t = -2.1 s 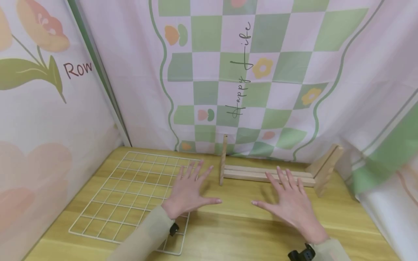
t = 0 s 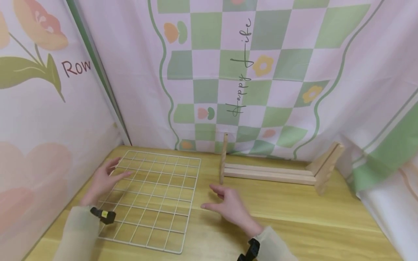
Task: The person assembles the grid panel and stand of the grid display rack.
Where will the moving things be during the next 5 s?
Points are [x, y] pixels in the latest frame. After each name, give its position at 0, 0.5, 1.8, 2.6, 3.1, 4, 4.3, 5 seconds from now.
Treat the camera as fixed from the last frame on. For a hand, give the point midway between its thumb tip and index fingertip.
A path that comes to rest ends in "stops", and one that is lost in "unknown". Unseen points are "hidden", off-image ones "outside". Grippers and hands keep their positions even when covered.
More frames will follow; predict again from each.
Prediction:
white wire grid panel: [145, 195] [145, 195] [155, 194] [160, 195] [160, 186] [167, 169] [168, 163] [170, 156]
left hand: [133, 164] [126, 172] [124, 174] [127, 172] [124, 167] [124, 151] [124, 147] [125, 143]
right hand: [214, 195] [205, 200] [213, 199] [217, 197] [218, 186] [226, 170] [228, 166] [234, 162]

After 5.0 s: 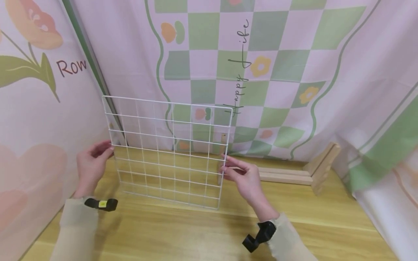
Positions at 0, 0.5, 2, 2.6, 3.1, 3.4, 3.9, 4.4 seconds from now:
left hand: [121, 144] [120, 146] [148, 135] stops
right hand: [231, 162] [232, 163] [233, 163] [231, 164] [231, 164] [231, 166] [231, 169] [232, 171]

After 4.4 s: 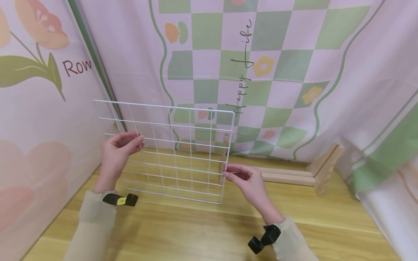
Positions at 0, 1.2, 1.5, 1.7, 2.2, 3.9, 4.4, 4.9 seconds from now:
white wire grid panel: [169, 159] [160, 159] [155, 160] [150, 160] stops
wooden rack stand: [271, 175] [271, 175] [271, 175] [271, 175] [271, 175] hidden hidden [257, 178]
right hand: [234, 170] [279, 166] [297, 164] [315, 163] [347, 166] unknown

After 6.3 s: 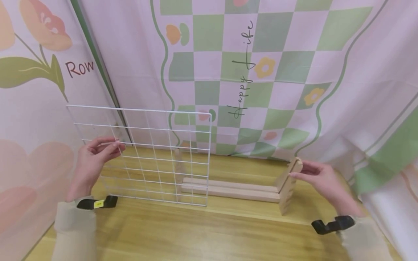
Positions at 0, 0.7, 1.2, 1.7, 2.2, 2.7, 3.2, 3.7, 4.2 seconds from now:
white wire grid panel: [148, 160] [155, 165] [169, 166] [174, 169] [190, 161] [201, 146] [211, 134] [218, 115] [223, 107]
wooden rack stand: [231, 190] [226, 192] [227, 191] [224, 193] [224, 193] [224, 193] [220, 198] stops
left hand: [127, 142] [136, 146] [146, 147] [157, 146] [172, 135] [184, 117] [192, 101] [201, 84] [207, 75]
right hand: [303, 167] [297, 169] [297, 169] [296, 171] [295, 172] [295, 172] [291, 176] stops

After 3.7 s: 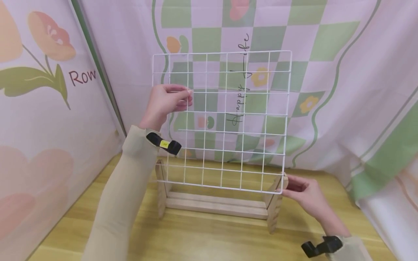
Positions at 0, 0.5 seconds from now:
white wire grid panel: [216, 122] [221, 114]
left hand: [199, 92] [205, 83]

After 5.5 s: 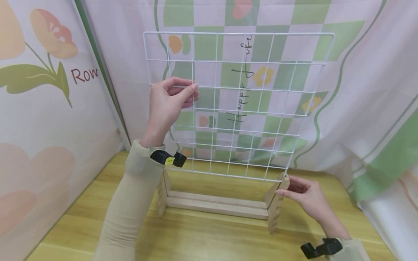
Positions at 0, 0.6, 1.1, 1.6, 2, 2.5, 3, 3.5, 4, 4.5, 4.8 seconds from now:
white wire grid panel: [226, 118] [224, 124] [222, 130] [222, 136] [222, 139] [221, 139] [221, 140] [222, 140] [222, 144] [222, 148] [222, 152]
left hand: [205, 85] [203, 92] [201, 101] [201, 107] [201, 111] [200, 111] [194, 113] [158, 112] [162, 114] [164, 120] [164, 124]
right hand: [289, 184] [289, 184] [289, 184] [289, 184] [289, 184] [307, 140] [307, 133] [307, 135] [306, 139] [304, 146] [303, 150]

